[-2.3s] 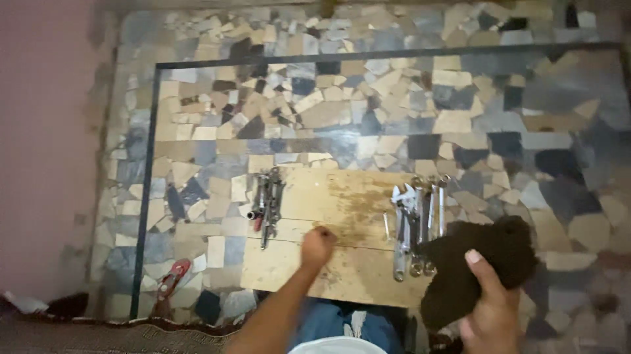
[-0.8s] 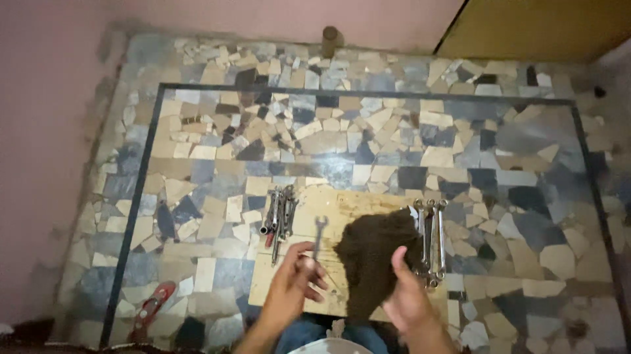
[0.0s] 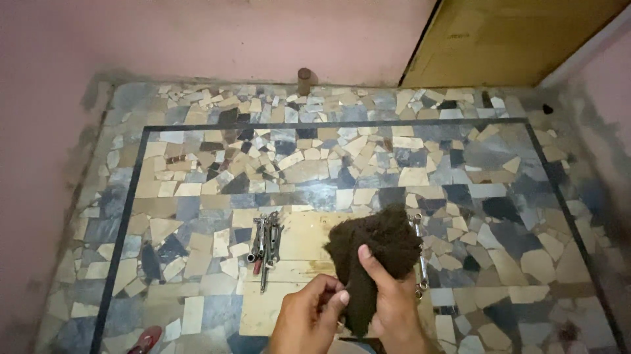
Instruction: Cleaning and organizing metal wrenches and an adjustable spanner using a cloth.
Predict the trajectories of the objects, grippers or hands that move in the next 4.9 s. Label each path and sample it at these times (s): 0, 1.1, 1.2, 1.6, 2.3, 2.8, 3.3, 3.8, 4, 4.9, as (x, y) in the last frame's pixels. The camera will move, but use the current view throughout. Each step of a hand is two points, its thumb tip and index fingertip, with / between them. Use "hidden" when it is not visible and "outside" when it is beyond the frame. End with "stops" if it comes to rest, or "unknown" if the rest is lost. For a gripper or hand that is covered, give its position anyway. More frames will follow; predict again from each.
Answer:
dark brown cloth: (373, 256) (452, 211) (448, 209) (339, 291) (381, 259) (351, 263) (356, 258) (357, 264) (370, 249) (373, 242)
dark open-ended wrench: hidden (348, 290) (337, 283) (329, 283) (312, 282) (331, 258) (343, 264) (341, 265) (343, 272) (337, 279)
left hand: (343, 293)/(340, 293) (323, 312)/(320, 308) (313, 310)/(312, 306) (308, 260)/(300, 255) (307, 242)/(301, 240) (316, 278)/(309, 275) (341, 289)/(328, 272) (332, 303)/(325, 288) (337, 301)/(326, 291) (326, 310)/(319, 305)
right hand: (364, 250)/(367, 242) (444, 201)/(444, 189) (448, 213)/(450, 194) (332, 324)/(329, 281) (400, 266)/(386, 263) (351, 265)/(345, 252) (382, 253)/(345, 247) (347, 267)/(346, 256) (356, 252)/(361, 239) (399, 242)/(383, 229)

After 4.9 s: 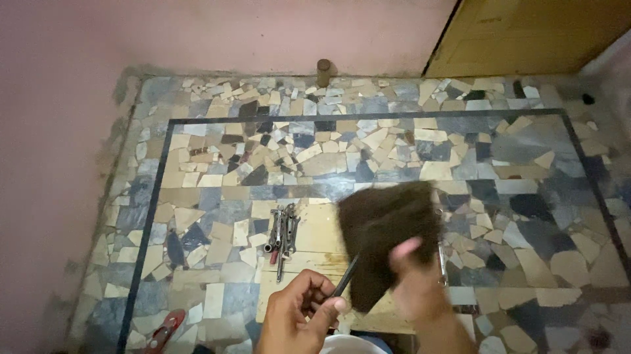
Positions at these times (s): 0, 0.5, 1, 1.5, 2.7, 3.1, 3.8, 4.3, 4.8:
dark brown cloth: (386, 236) (403, 252) (396, 259) (380, 255) (429, 239) (368, 274) (368, 257) (388, 240) (429, 234)
dark open-ended wrench: (349, 272) (354, 288) (342, 279) (350, 254) (342, 255) (348, 253) (356, 251) (358, 258) (388, 255)
left hand: (338, 302)/(330, 298) (334, 309)/(332, 301) (325, 295)/(324, 290) (334, 282)/(331, 263) (311, 275)/(311, 263) (308, 265)/(328, 254) (347, 300)/(336, 279) (347, 290)/(343, 276) (371, 289)/(367, 281)
right hand: (413, 236)/(396, 222) (386, 274)/(402, 226) (390, 277)/(400, 249) (385, 272)/(377, 255) (411, 261)/(406, 242) (382, 287)/(377, 253) (362, 270)/(354, 259) (371, 237)/(373, 220) (424, 223)/(428, 210)

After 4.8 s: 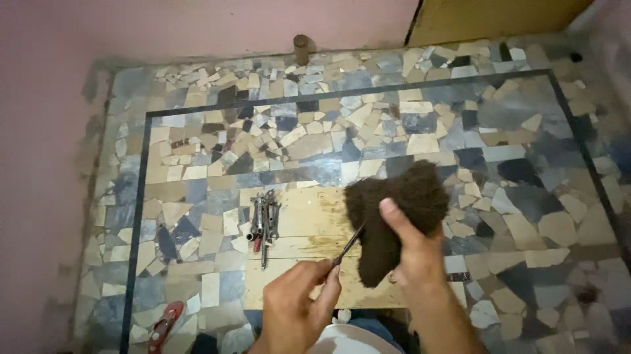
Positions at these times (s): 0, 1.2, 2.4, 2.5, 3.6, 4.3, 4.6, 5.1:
dark brown cloth: (394, 214) (495, 232) (408, 246) (407, 250) (331, 237) (348, 221) (338, 235) (322, 245)
dark open-ended wrench: (353, 239) (386, 222) hidden hidden hidden hidden hidden hidden
long dark combination wrench: hidden hidden hidden hidden (289, 238) (338, 232) (334, 231) (326, 231)
left hand: (336, 275)/(332, 266) (398, 239)/(389, 244) (272, 210)/(267, 214) (272, 209)/(269, 213) (288, 252)/(293, 234) (319, 277)/(322, 286) (314, 280)/(316, 280) (301, 287)/(296, 286)
right hand: (388, 204)/(394, 189) (491, 218)/(496, 209) (446, 236)/(435, 230) (444, 243)/(436, 232) (366, 226)/(322, 225) (339, 231)/(341, 219) (329, 237)/(332, 225) (307, 264)/(325, 236)

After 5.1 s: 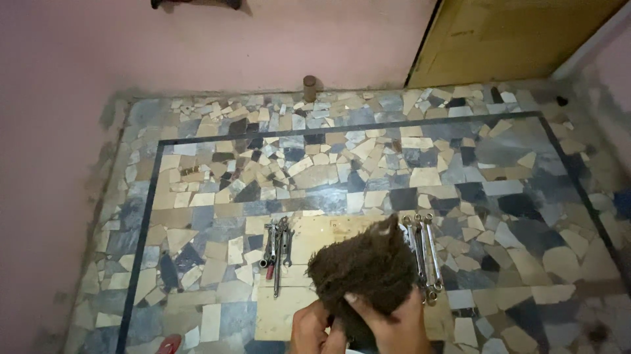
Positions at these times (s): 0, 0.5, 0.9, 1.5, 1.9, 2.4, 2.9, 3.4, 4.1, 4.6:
dark brown cloth: (363, 273) (367, 266) (390, 234) (389, 239) (393, 236) (411, 243) (407, 239) (380, 250) (414, 236) (373, 248)
long dark combination wrench: (368, 259) (363, 258) (362, 269) (367, 264) (365, 272) (363, 278) (357, 280) (354, 287) (344, 266) hidden
left hand: (336, 318)/(330, 317) (348, 301)/(352, 291) (349, 306)/(346, 298) (352, 309)/(344, 295) (346, 312)/(340, 301) (326, 314)/(324, 304) (331, 306)/(335, 298) (352, 311)/(349, 312) (335, 302)/(333, 301) (344, 312)/(346, 306)
right hand: (351, 292)/(364, 265) (361, 273)/(369, 257) (379, 240)/(378, 238) (376, 246)/(375, 241) (381, 240)/(383, 235) (448, 223)/(417, 207) (403, 248)/(402, 242) (375, 256)/(371, 252) (458, 240)/(410, 213) (380, 246)/(380, 231)

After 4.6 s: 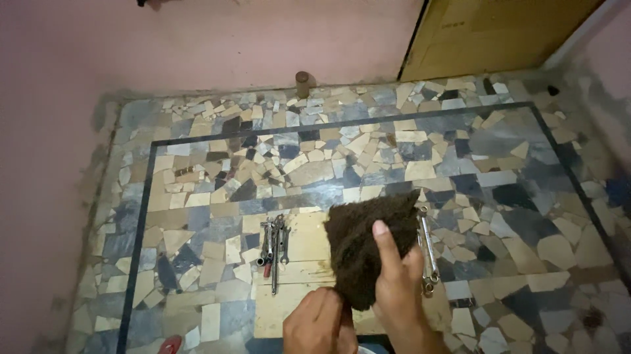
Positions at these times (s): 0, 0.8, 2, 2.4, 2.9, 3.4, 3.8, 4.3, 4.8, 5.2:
dark brown cloth: (369, 244) (365, 248) (442, 244) (350, 247) (346, 253) (350, 245) (353, 277) (361, 276) (367, 275) (352, 265)
long dark combination wrench: hidden hidden (323, 248) (338, 243) hidden hidden hidden (307, 286) (348, 253) hidden
left hand: (341, 308)/(342, 302) (343, 304)/(342, 295) (319, 288)/(317, 284) (330, 288)/(325, 282) (339, 315)/(337, 296) (335, 308)/(331, 302) (314, 273)/(311, 267) (299, 235)/(285, 251) (336, 268)/(320, 260) (343, 299)/(336, 272)
right hand: (376, 242)/(376, 226) (374, 238)/(376, 250) (442, 229)/(422, 204) (405, 236)/(377, 223) (362, 250)/(353, 245) (374, 249)/(369, 248) (365, 273)/(343, 262) unknown

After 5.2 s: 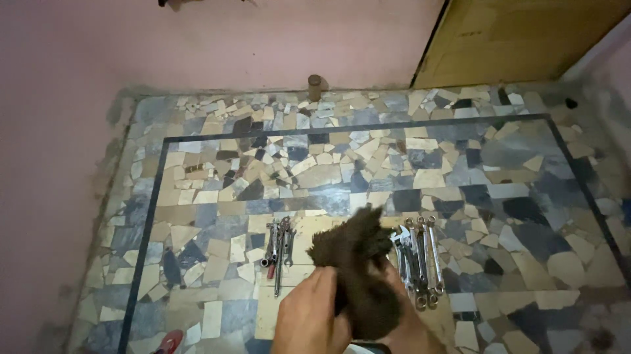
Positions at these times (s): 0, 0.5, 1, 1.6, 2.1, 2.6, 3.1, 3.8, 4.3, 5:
dark brown cloth: (357, 267) (367, 246) (384, 229) (402, 251) (393, 250) (351, 253) (352, 253) (367, 247) (433, 216) (367, 243)
long dark combination wrench: hidden hidden hidden (358, 272) (357, 257) hidden hidden hidden (343, 255) hidden
left hand: (347, 301)/(340, 274) (348, 298)/(341, 285) (353, 311)/(344, 300) (342, 312)/(339, 303) (341, 297)/(344, 301) (326, 297)/(327, 279) (335, 309)/(335, 288) (342, 304)/(344, 288) (329, 287)/(335, 296) (341, 315)/(337, 295)
right hand: (362, 263)/(346, 259) (367, 246)/(369, 235) (398, 227)/(396, 214) (409, 227)/(382, 210) (411, 250)/(373, 225) (363, 263)/(355, 248) (358, 255)/(361, 245) (366, 249)/(375, 238) (451, 205)/(405, 188) (373, 253)/(370, 235)

